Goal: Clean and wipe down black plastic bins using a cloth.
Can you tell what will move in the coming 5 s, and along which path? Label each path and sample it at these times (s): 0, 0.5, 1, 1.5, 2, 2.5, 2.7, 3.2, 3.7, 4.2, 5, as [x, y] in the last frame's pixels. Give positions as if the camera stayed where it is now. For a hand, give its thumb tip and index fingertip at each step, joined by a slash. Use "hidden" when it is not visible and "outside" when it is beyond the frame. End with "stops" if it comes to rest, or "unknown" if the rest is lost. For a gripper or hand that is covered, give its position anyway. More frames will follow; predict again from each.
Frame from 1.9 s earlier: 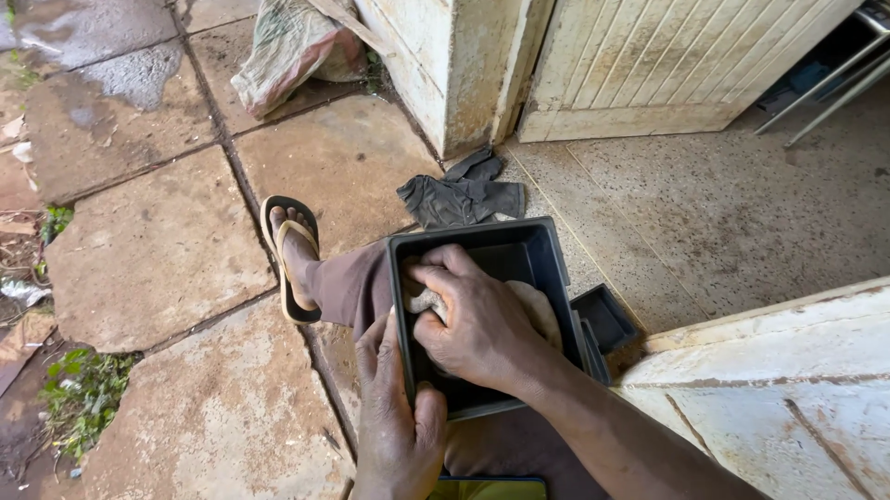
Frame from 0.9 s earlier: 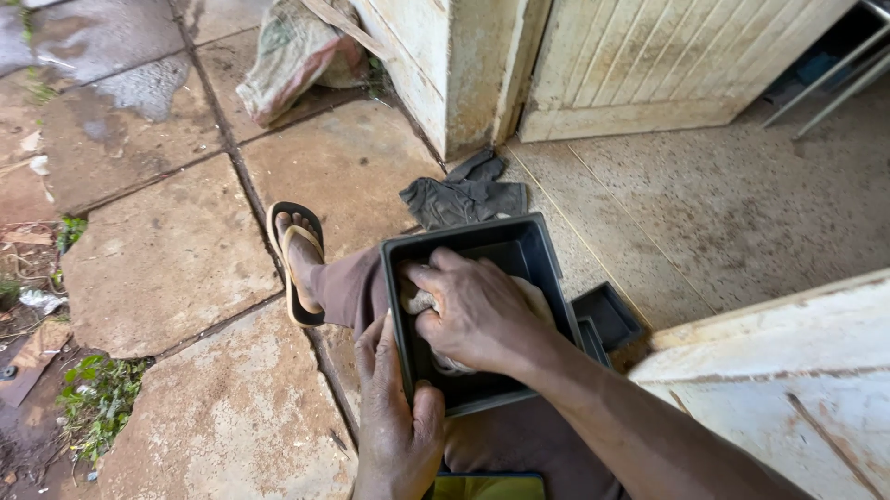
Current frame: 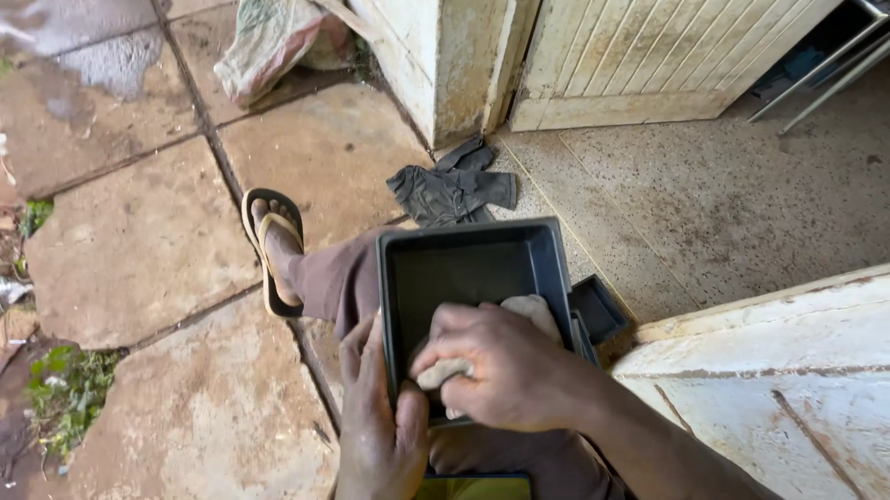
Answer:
square black plastic bin: [476, 319] [467, 317] [462, 313] [454, 308] [452, 318] [441, 332] [445, 331] [466, 333] [462, 323] [440, 309] [360, 284]
beige wiping cloth: [508, 333] [640, 333] [618, 333] [592, 327] [691, 332] [459, 295] [482, 291] [618, 311] [566, 320] [578, 326] [545, 264]
left hand: [402, 389]/[391, 309] [397, 375]/[377, 308] [405, 376]/[374, 309] [406, 373]/[366, 305] [390, 385]/[352, 320] [380, 408]/[350, 325] [388, 407]/[358, 321] [400, 401]/[350, 318] [475, 423]/[445, 365] [469, 434]/[466, 375] [328, 362]/[330, 350]
right hand: [445, 397]/[422, 386] [715, 278]/[671, 265] [691, 274]/[643, 260] [676, 277]/[611, 275] [804, 265]/[722, 272] [449, 361]/[456, 257] [435, 384]/[433, 282] [703, 279]/[622, 266] [604, 323]/[592, 267] [647, 296]/[601, 275] [592, 317]/[567, 228]

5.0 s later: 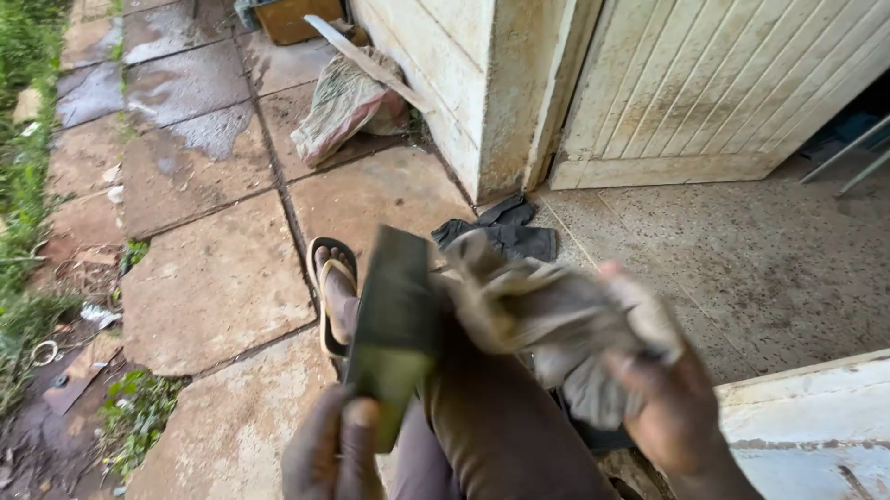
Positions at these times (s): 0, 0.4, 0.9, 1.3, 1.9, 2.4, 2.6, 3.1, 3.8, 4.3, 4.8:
square black plastic bin: [394, 333] [329, 371] [386, 393] [400, 409] [348, 382] [376, 322] [451, 323] [445, 358] [304, 388] [294, 404] [317, 395]
beige wiping cloth: [556, 319] [489, 342] [370, 298] [389, 318] [406, 280] [521, 332] [575, 346] [574, 380] [591, 372] [469, 357] [461, 365]
left hand: [362, 403]/[364, 393] [306, 389]/[321, 353] [353, 394]/[361, 366] [383, 399]/[397, 377] [340, 433]/[347, 399] [299, 374]/[335, 327] [360, 377]/[393, 371] [376, 389]/[381, 366] [303, 421]/[367, 366] [316, 449]/[363, 398] [351, 486]/[379, 434]
right hand: [599, 368]/[576, 288] [513, 385]/[514, 302] [356, 360]/[357, 281] [384, 335]/[393, 293] [401, 327]/[383, 305] [537, 322]/[486, 290] [570, 342]/[541, 297] [595, 354]/[565, 351] [654, 331]/[600, 350] [532, 328]/[516, 328] [532, 357]/[544, 326]

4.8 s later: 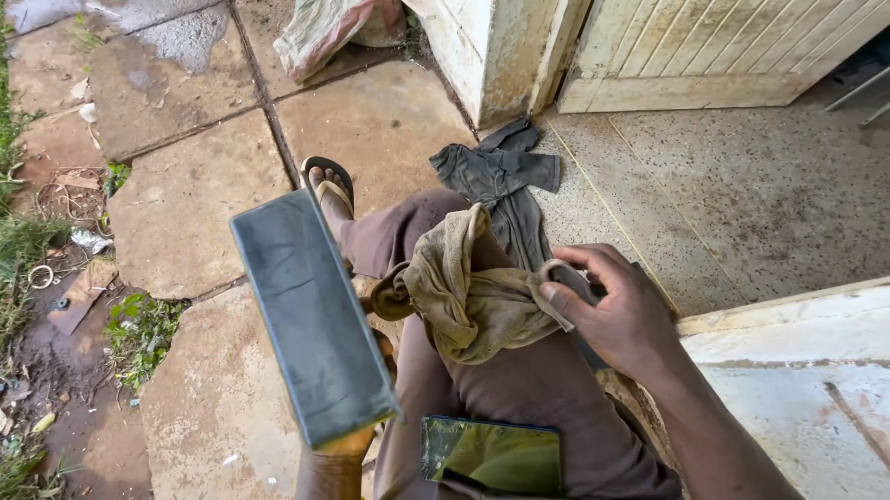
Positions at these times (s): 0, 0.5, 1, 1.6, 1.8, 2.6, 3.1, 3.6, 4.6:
square black plastic bin: [314, 317] [267, 342] [289, 312] [425, 269] [365, 241] [473, 221] [565, 203] [605, 316] [579, 298]
beige wiping cloth: [466, 292] [467, 285] [583, 291] [703, 336] [653, 294] [463, 267] [463, 267] [462, 257] [435, 273]
left hand: [350, 404]/[379, 356] [437, 313]/[430, 290] [408, 309]/[430, 289] [341, 300]/[373, 261] [284, 292]/[321, 255] unknown
right hand: [544, 285]/[558, 254] [547, 297]/[546, 290] [800, 272]/[753, 257] outside/[853, 265] [827, 217]/[807, 186] [598, 305]/[581, 293] [654, 308]/[628, 250] [600, 332]/[606, 341] [580, 342]/[580, 328]

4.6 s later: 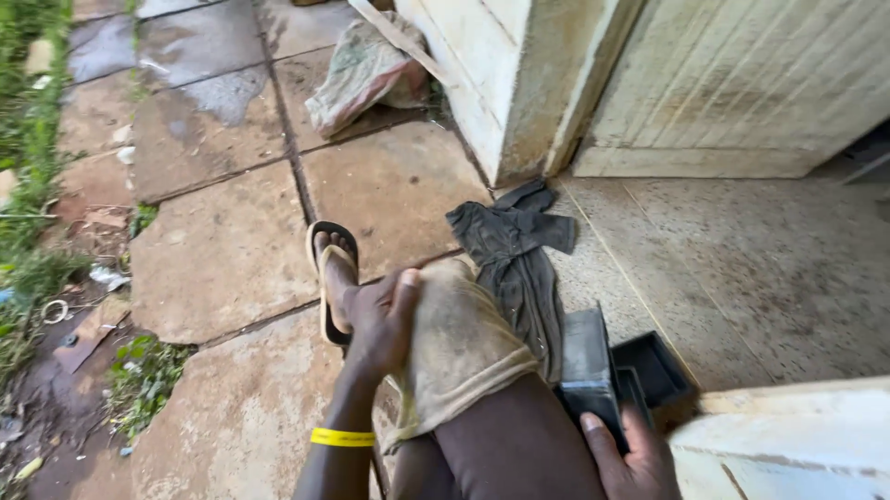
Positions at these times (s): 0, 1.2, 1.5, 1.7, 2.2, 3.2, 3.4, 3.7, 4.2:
square black plastic bin: [590, 368] [619, 315] [474, 327] [481, 325] [478, 326] [472, 326] [468, 319] [460, 322] [453, 335]
beige wiping cloth: [452, 347] [421, 353] [364, 389] stops
smartphone with cracked screen: outside outside outside outside outside [525, 492] stops
left hand: [412, 273]/[424, 259] [440, 372]/[403, 308] [376, 382]/[388, 318] [411, 381]/[379, 310] [395, 479]/[407, 487] [459, 448]/[460, 422] [450, 441]/[444, 419] [385, 424]/[418, 399] [392, 412]/[415, 381]
right hand: [591, 415]/[591, 399] [568, 395]/[578, 382] [494, 428]/[477, 387] [493, 433]/[486, 380] [508, 413]/[485, 394] [507, 411]/[483, 392] [497, 413]/[466, 391] [496, 421]/[448, 406] [554, 400]/[549, 386]

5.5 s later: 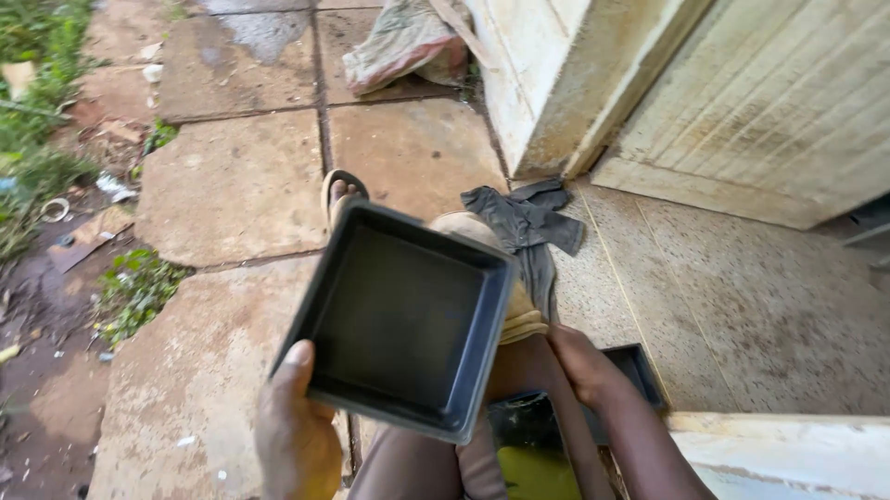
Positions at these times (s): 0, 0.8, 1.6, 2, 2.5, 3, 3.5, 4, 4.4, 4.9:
square black plastic bin: [399, 319] [375, 292] [403, 276] [429, 274] [425, 271] [418, 270] [421, 271] [437, 287] stops
beige wiping cloth: [501, 278] [529, 271] [493, 275] [454, 318] [471, 320] [457, 332] hidden hidden hidden [500, 329]
left hand: [292, 354]/[317, 331] [327, 206]/[327, 199] [437, 202]/[422, 168] [457, 210]/[443, 172] [456, 198]/[439, 162] [448, 199]/[432, 163] [448, 201]/[431, 166] [467, 216]/[452, 177] [473, 216]/[459, 179] [480, 207]/[460, 174]
right hand: [538, 316]/[517, 328] [559, 292]/[568, 260] [463, 328]/[458, 323] [458, 331]/[458, 322] [460, 294]/[455, 271] [450, 312]/[437, 300] [451, 322]/[427, 316] [494, 337]/[470, 334] [466, 319]/[455, 312] [482, 258]/[481, 242]

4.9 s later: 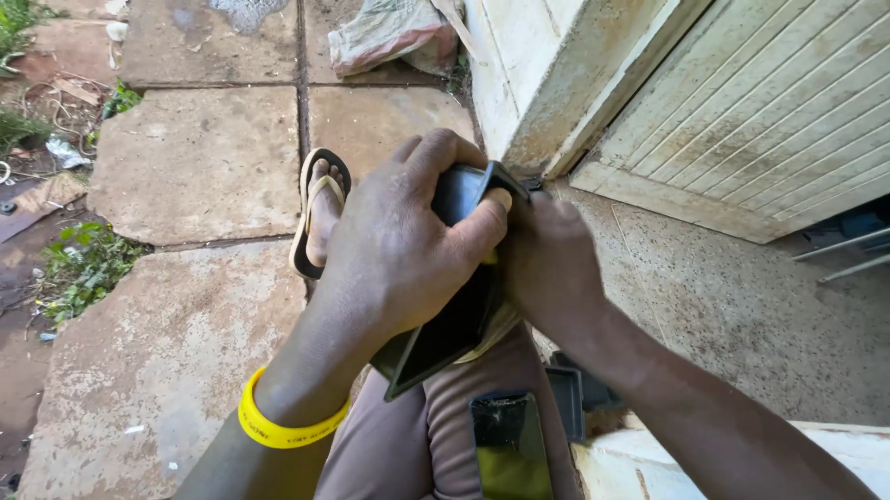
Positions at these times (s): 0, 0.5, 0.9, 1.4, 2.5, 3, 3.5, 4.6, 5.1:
beige wiping cloth: [494, 326] [454, 323] [454, 268] [408, 345] [521, 310] [520, 298] [498, 312] [518, 308] [497, 313]
left hand: [498, 202]/[474, 164] [494, 193]/[466, 160] [482, 188]/[452, 171] [473, 201]/[444, 177] [461, 198]/[436, 189] [449, 187]/[425, 182] [454, 184]/[421, 184] [436, 165]/[414, 178] [454, 174]/[421, 176]
right hand: [481, 253]/[481, 236] [454, 312]/[447, 293] [425, 267]/[424, 239] [401, 345]/[396, 325] [545, 273]/[541, 268] [533, 244]/[528, 234] [504, 246]/[504, 238] [552, 264]/[526, 264] [498, 256]/[505, 256]

